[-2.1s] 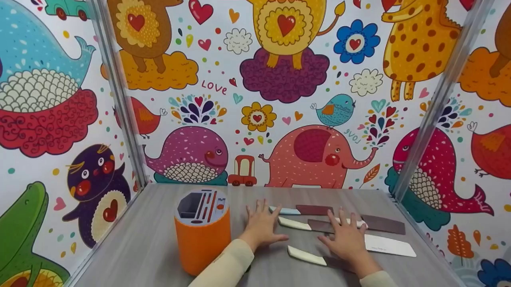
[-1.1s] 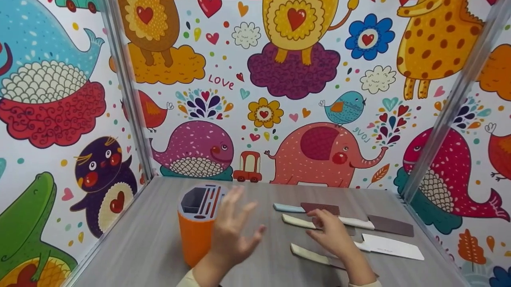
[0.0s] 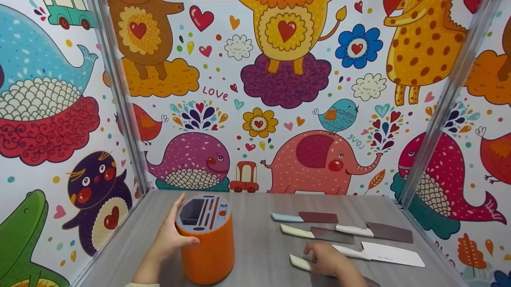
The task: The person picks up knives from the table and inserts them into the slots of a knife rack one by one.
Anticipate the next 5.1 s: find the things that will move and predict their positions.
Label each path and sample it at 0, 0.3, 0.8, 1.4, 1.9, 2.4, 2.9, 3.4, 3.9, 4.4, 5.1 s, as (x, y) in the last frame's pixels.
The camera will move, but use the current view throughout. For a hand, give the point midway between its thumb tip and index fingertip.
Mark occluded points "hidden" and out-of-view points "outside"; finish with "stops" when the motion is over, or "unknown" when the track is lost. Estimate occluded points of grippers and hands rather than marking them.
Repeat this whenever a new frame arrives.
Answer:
orange knife rack: (207, 242) (216, 241) (218, 239) (223, 239) stops
cream-handled pointed knife: (308, 265) (308, 265) (312, 266) (306, 254) (309, 238) (302, 234) (290, 237) (275, 247) (265, 251) (260, 245) (255, 231)
left hand: (193, 217) (201, 218) (204, 219) (204, 218) (204, 218) (194, 210) (213, 217) (261, 239) (271, 248) (264, 241) (260, 225)
right hand: (310, 267) (312, 267) (312, 268) (305, 262) (303, 240) (297, 235) (284, 239) (268, 252) (261, 260) (268, 253) (276, 225)

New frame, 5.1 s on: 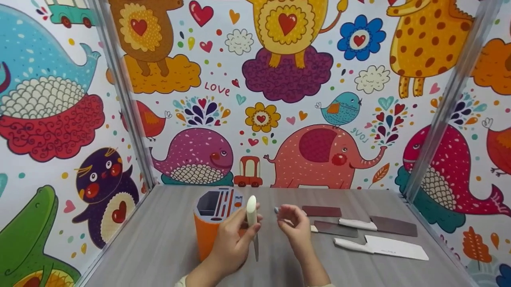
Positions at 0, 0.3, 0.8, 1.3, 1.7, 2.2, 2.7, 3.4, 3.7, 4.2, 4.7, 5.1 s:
cream-handled pointed knife: (253, 222) (234, 200) (223, 174) (215, 159) (218, 162) (220, 170) (224, 174) (228, 179) stops
left hand: (260, 218) (240, 194) (231, 170) (223, 157) (224, 161) (225, 172) (229, 178) (198, 206) (202, 216) (208, 218) stops
right hand: (278, 218) (254, 231) (239, 233) (237, 232) (238, 232) (237, 231) (237, 232) (237, 231) (237, 231) (237, 231) (254, 230) (311, 225)

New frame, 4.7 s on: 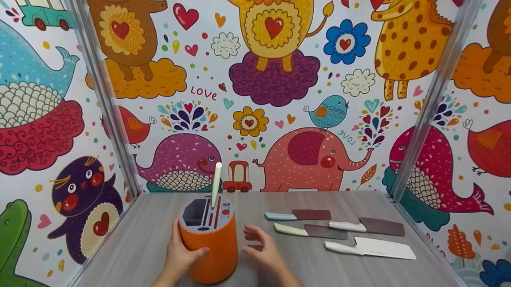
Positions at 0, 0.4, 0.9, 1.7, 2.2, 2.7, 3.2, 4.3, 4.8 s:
all-white cleaver: (371, 248) (371, 248) (371, 248) (379, 249) (332, 233) (331, 232) (318, 232) (306, 238) (296, 237)
left hand: (197, 228) (197, 228) (197, 229) (196, 229) (197, 229) (196, 229) (194, 228) (267, 215) (290, 222)
right hand: (244, 238) (302, 230) (336, 244) (341, 250) (328, 237) (324, 221) (317, 218) (303, 223) (290, 229)

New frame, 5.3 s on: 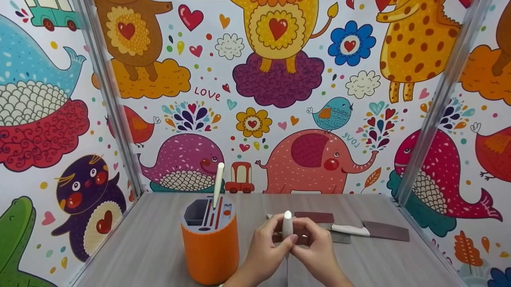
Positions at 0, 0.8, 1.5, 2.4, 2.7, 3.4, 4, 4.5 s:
all-white cleaver: (287, 243) (274, 233) (250, 224) (203, 240) (191, 222) (205, 188) (211, 185) (215, 190)
left hand: (294, 227) (282, 219) (256, 207) (195, 220) (172, 205) (196, 170) (204, 164) (213, 178)
right hand: (285, 235) (293, 219) (271, 223) (228, 240) stops

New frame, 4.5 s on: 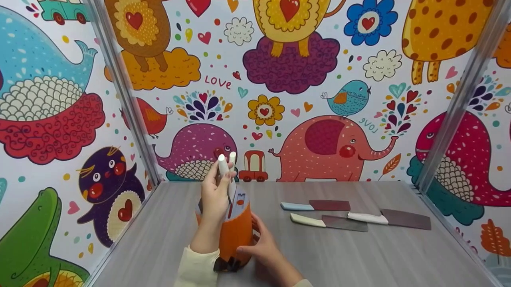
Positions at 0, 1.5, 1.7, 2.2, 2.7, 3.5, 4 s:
left hand: (226, 168) (224, 206) (210, 209) (199, 211) (210, 217) stops
right hand: (242, 228) (243, 229) (243, 229) (243, 228) (244, 229) (299, 220) (305, 228)

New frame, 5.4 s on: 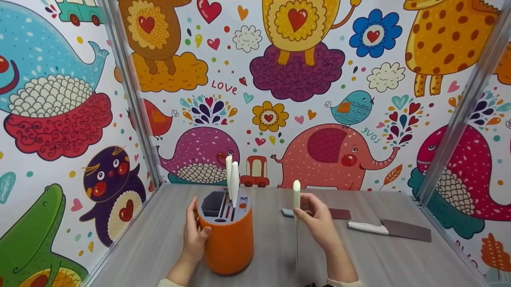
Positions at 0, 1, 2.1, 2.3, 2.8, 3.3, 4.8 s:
cream-handled dark cleaver: (297, 217) (273, 223) (256, 212) (249, 211) (236, 212) (212, 206) (220, 180)
left hand: (203, 210) (259, 200) (263, 204) (255, 200) (236, 199) (202, 203) (224, 176)
right hand: (294, 207) (271, 213) (272, 213) (279, 209) (259, 223) (243, 229) (243, 230)

